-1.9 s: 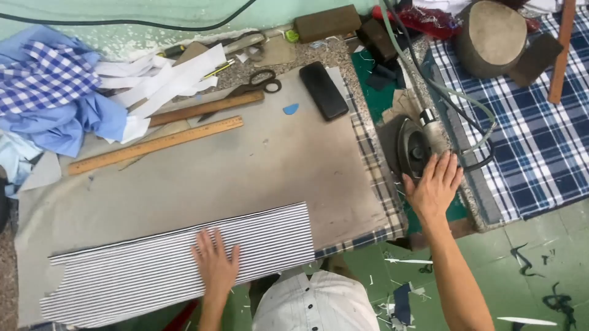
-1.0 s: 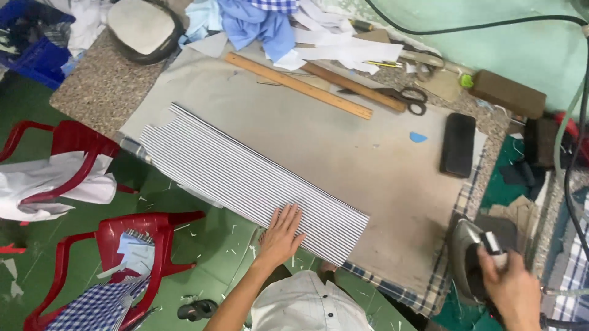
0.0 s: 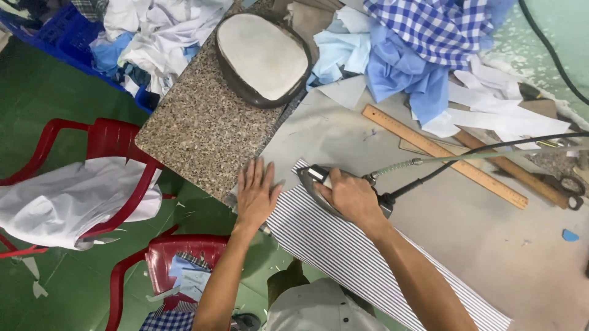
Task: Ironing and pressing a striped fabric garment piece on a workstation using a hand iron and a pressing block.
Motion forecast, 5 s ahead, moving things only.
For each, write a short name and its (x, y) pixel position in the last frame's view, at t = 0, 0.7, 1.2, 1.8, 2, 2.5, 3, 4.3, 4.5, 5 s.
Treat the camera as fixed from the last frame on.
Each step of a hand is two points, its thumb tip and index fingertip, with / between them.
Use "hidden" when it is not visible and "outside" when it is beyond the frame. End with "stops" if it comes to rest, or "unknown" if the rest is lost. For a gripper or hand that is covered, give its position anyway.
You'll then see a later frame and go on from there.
steam iron: (339, 191) (317, 167) (406, 251) outside outside (515, 328) (506, 321) (363, 213) (334, 183) (335, 180)
black pressing block: outside outside outside outside outside outside outside (291, 205) stops
left hand: (281, 185)/(272, 163) (264, 191)/(249, 169) (374, 247)/(376, 219) (408, 266)/(406, 236) (416, 268)/(416, 238) outside outside (304, 218)/(289, 197) (305, 217)/(286, 196) (303, 221)/(292, 196)
right hand: (317, 188)/(336, 184) (297, 158)/(308, 151) (402, 240)/(414, 245) outside outside (562, 330)/outside (553, 325)/outside (352, 214)/(366, 210) (317, 178)/(331, 175) (327, 172)/(341, 173)

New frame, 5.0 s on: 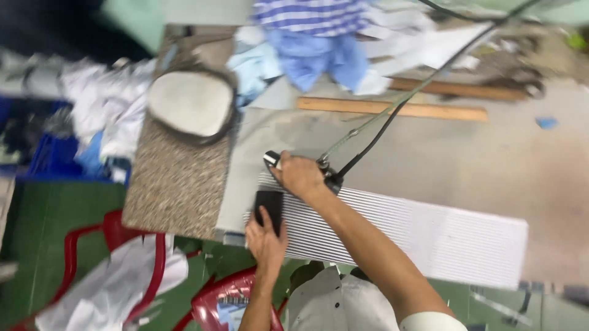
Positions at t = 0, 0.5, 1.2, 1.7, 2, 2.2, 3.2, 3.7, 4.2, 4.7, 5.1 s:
steam iron: (298, 173) (470, 226) outside outside outside stops
striped fabric piece: (387, 234) (387, 234) (387, 234) (387, 234) (387, 234) (367, 235) (355, 171) (505, 249) stops
black pressing block: (269, 211) (382, 209) (553, 203) (564, 181) stops
blue and white gingham fabric piece: (311, 15) (311, 15) (311, 15) (311, 15) (311, 15) (311, 15) (311, 15) (311, 15) (310, 2) (367, 109) (430, 172)
left hand: (284, 222)/(262, 205) (388, 226)/(401, 205) (562, 221)/(583, 203) (442, 198)/(442, 178) (340, 196)/(329, 171) (315, 194)/(307, 191) (293, 174)/(287, 154) (306, 105)/(291, 85) (298, 8)/(297, 8) (437, 182)/(431, 183) (455, 265)/(457, 260)
right hand: (271, 172)/(286, 167) (470, 211)/(480, 214) outside outside (489, 233)/(499, 204) (487, 225)/(488, 214) (432, 178)/(441, 163) (414, 194)/(428, 182) (405, 197)/(421, 186) (431, 202)/(434, 192) (544, 237)/(540, 227)

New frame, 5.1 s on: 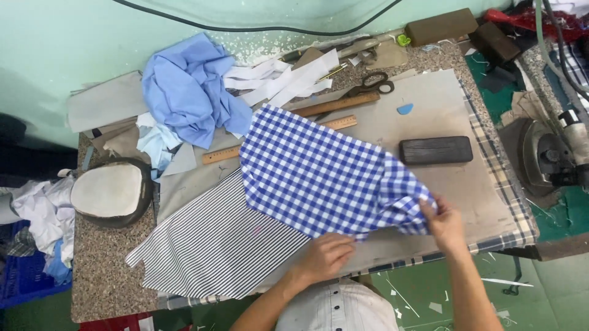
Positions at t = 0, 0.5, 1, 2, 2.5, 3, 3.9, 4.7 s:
blue and white gingham fabric piece: (327, 179) (357, 180) (449, 174) (349, 220) (357, 219) (358, 219) (356, 218) (237, 207)
left hand: (352, 255)/(355, 249) (286, 237)/(277, 220) (264, 236)/(243, 222) (260, 239)/(248, 222) (291, 242)/(277, 229) (282, 237)/(279, 233) (274, 236)/(276, 230) (112, 269)/(115, 268)
right hand: (420, 203)/(422, 195) (364, 238)/(369, 219) (543, 206)/(543, 201) (341, 250)/(339, 245) (339, 232)/(339, 217) (361, 235)/(361, 217) (358, 227)/(354, 215) (319, 214)/(313, 207)

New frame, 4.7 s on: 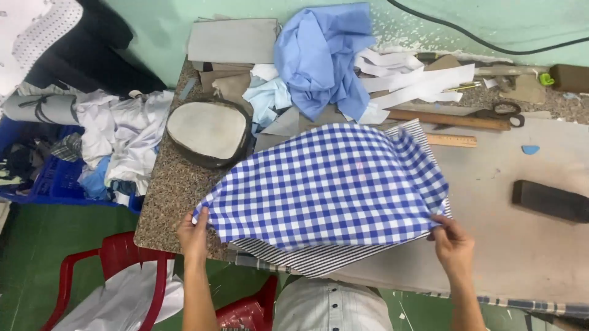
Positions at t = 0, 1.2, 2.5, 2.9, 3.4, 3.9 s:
striped fabric piece: (322, 256) (322, 256) (378, 222) (399, 236) (377, 238) (382, 238)
blue and white gingham fabric piece: (327, 188) (310, 186) (295, 98) stops
left hand: (206, 209)/(206, 208) (319, 175)/(319, 162) (300, 227)/(271, 217) (313, 233)/(293, 215) (286, 253)/(265, 235) (323, 238)/(303, 214)
right hand: (436, 227)/(431, 218) (377, 226)/(374, 212) (422, 252)/(420, 227) (434, 276)/(440, 250) (386, 275)/(393, 251) (400, 270)/(407, 247)

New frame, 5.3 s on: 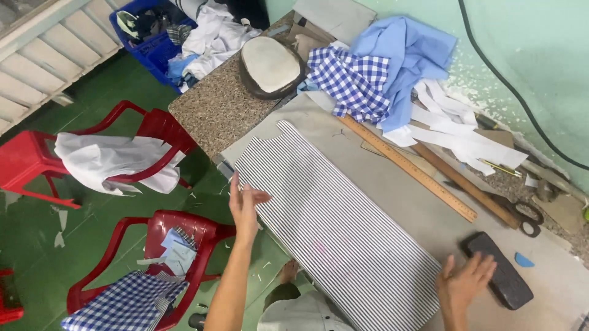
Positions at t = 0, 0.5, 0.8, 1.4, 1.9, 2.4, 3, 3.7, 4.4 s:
striped fabric piece: (336, 230) (358, 250) (355, 249) (326, 232) (340, 239) (331, 237) (335, 237) (328, 238) (328, 238)
left hand: (246, 186)/(233, 170) (291, 206)/(280, 181) (291, 206)/(285, 182) (370, 304)/(370, 273) outside (439, 300)/(440, 279) outside/(454, 315) outside/(458, 318) outside/(448, 310)
right hand: (452, 257)/(479, 253) outside/(406, 322) (372, 326)/(394, 313) outside outside (454, 322)/(461, 311) outside/(465, 330) outside outside

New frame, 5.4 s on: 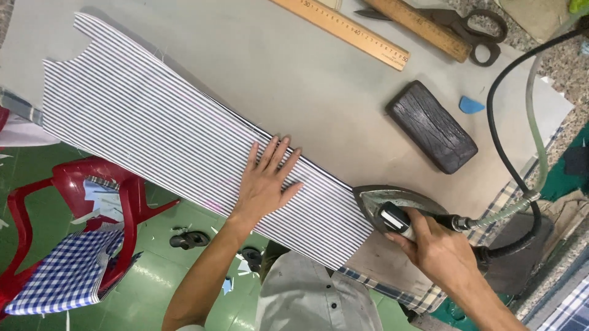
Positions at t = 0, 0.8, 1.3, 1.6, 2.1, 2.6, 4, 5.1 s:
steam iron: (410, 221) (326, 165) (328, 166) (330, 164) (331, 165) (315, 161) (167, 54) (96, 13)
left hand: (304, 184)/(300, 149) (217, 125)/(210, 93) (209, 122)/(207, 91) (207, 121)/(203, 91) (185, 40)/(174, 2) (194, 117)/(190, 83) (98, 54)/(85, 17) (50, 87)/(8, 45)
right hand: (391, 239)/(409, 209) (295, 168)/(310, 143) (291, 175)/(311, 147) (292, 169)/(321, 158) (291, 169)/(316, 147) (275, 162)/(301, 142) (95, 45)/(128, 27) outside

